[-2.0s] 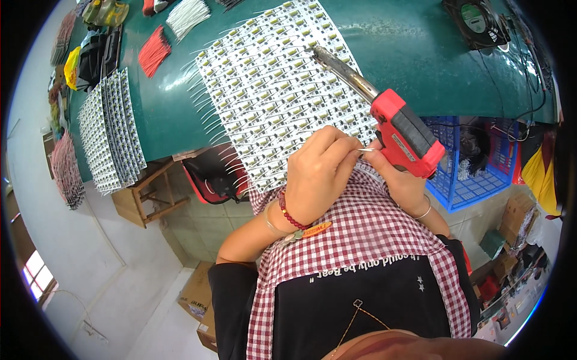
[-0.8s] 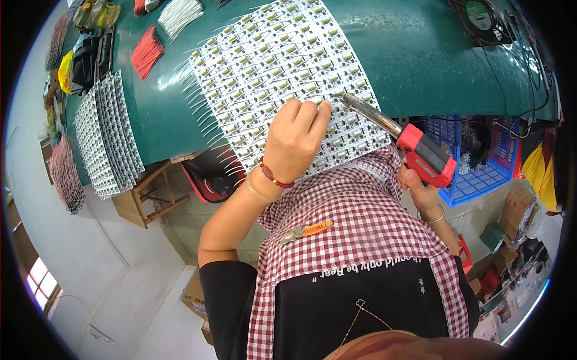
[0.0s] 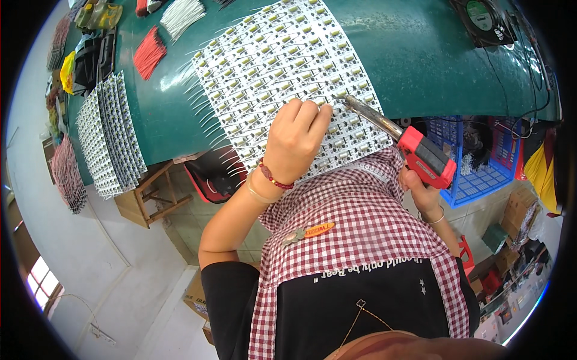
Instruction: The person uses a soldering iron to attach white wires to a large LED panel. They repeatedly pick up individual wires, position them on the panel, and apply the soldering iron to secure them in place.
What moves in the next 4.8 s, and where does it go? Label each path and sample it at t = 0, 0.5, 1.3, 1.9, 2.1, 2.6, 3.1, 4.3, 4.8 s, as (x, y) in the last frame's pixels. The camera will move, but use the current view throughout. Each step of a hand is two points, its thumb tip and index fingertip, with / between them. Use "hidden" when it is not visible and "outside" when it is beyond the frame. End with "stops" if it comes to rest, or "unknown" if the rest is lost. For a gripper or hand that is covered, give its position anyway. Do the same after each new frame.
red soldering gun: (420, 153) (419, 153) (420, 157) (424, 162) (421, 164) (418, 165) (423, 165) (418, 171) (414, 170)
left hand: (317, 120)/(328, 107) (314, 117)/(325, 107) (315, 116)/(325, 106) (310, 119)/(322, 108) (312, 121)/(327, 110) (312, 119)/(325, 109) (311, 117)/(325, 108) (322, 130)/(330, 115) (321, 130)/(329, 116)
right hand: (401, 176)/(401, 164) (403, 172)/(402, 169) (398, 177)/(400, 167) (404, 184)/(401, 175) (401, 186)/(400, 176) (395, 187)/(397, 175) (401, 185)/(400, 179) (394, 190)/(395, 180) (392, 190)/(395, 181)

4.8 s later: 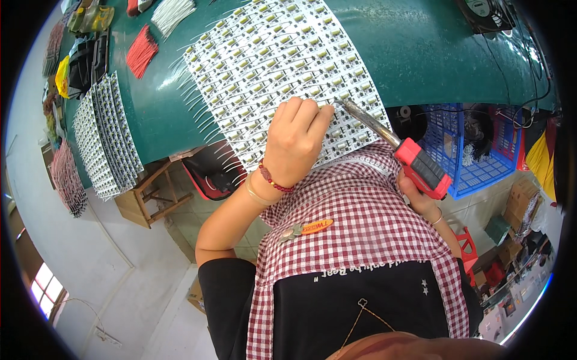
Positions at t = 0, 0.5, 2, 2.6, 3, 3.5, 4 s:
left hand: (319, 124)/(327, 108) (318, 116)/(328, 110) (315, 116)/(329, 110) (309, 116)/(327, 110) (316, 131)/(333, 117) (326, 130)/(334, 115) (326, 132)/(335, 115)
right hand: (395, 185)/(397, 175) (403, 183)/(402, 180) (395, 190)/(396, 182) (402, 185)/(401, 188) (400, 189)/(399, 187) stops

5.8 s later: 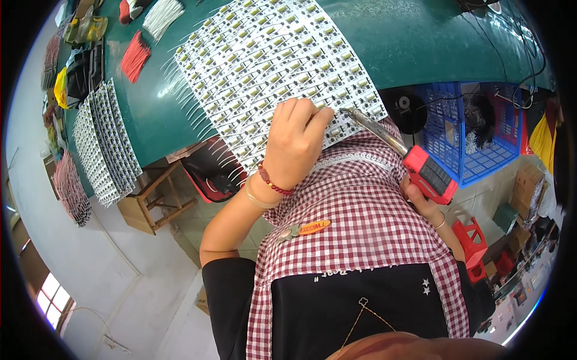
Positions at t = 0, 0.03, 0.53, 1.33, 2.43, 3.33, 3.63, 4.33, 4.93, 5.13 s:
red soldering gun: (424, 169) (424, 169) (421, 170) (428, 173) (428, 175) (434, 178) (431, 181) (432, 184) stops
small bunch of short white wires: (335, 110) (336, 110) (337, 110) hidden hidden hidden (350, 121) (353, 122) (358, 129) (358, 129)
left hand: (318, 119)/(330, 113) (318, 119)/(330, 112) (320, 121)/(329, 113) (320, 124)/(329, 115) (328, 129)/(337, 123) (331, 132)/(341, 125) (333, 132)/(343, 125) (338, 135)/(343, 126) (341, 137)/(353, 131) (342, 137)/(354, 131)
right hand: (400, 190)/(402, 183) (400, 190)/(402, 184) (399, 190)/(400, 183) (403, 192)/(404, 188) (404, 195)/(407, 189) (410, 197)/(411, 193) (408, 201)/(410, 195) (410, 203)/(412, 197) stops

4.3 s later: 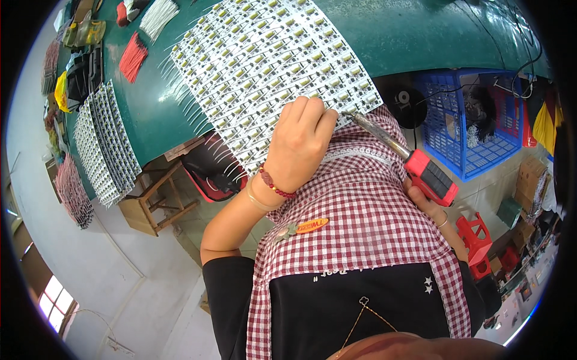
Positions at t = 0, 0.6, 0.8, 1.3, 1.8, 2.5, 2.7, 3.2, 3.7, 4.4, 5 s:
red soldering gun: (426, 173) (428, 177) (424, 176) (426, 177) (446, 164) (499, 97) (511, 95) (524, 108) (538, 105) (491, 18) (436, 46)
large white LED panel: (270, 72) (270, 72) (270, 72) (270, 72) (270, 72) (249, 64) (249, 72) stops
small bunch of short white wires: hidden hidden hidden hidden hidden hidden hidden hidden outside (384, 40) (396, 85)
left hand: (324, 127)/(329, 118) (328, 129)/(339, 122) (329, 129)/(340, 122) (332, 128)/(342, 121) (337, 133)/(345, 121) (323, 118)/(312, 78) outside outside outside (378, 44)/(386, 47) (383, 92)/(383, 87)
right hand: (403, 193)/(405, 186) (404, 194)/(408, 189) (404, 193)/(409, 188) (407, 194)/(411, 186) (432, 182)/(423, 170) (492, 114)/(471, 87) (503, 112)/(483, 84) (513, 122)/(499, 91) (526, 115)/(512, 79) (469, 44)/(448, 8) (393, 92)/(401, 75)

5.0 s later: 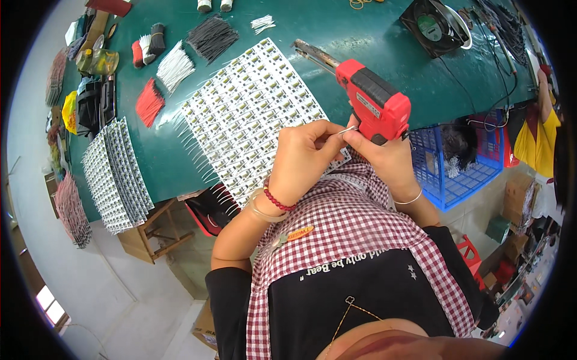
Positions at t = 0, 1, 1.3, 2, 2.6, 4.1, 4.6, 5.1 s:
red soldering gun: (370, 99) (355, 111) (355, 110) (346, 132) (371, 142) (399, 183) stops
small bunch of short white wires: (348, 130) (336, 140) (335, 141) (330, 158) (329, 172) (322, 156) hidden hidden
left hand: (340, 136)/(341, 134) (329, 146)/(331, 145) (324, 145)/(324, 141) (324, 163)/(323, 159) (317, 172)/(319, 167) (312, 167)/(317, 159) (312, 167)/(317, 158) (304, 165)/(313, 154)
right hand: (345, 133)/(350, 123) (338, 146)/(341, 132) (336, 145)/(340, 133) (332, 163)/(335, 147) (360, 172)/(352, 148) (385, 199)/(386, 193) stops

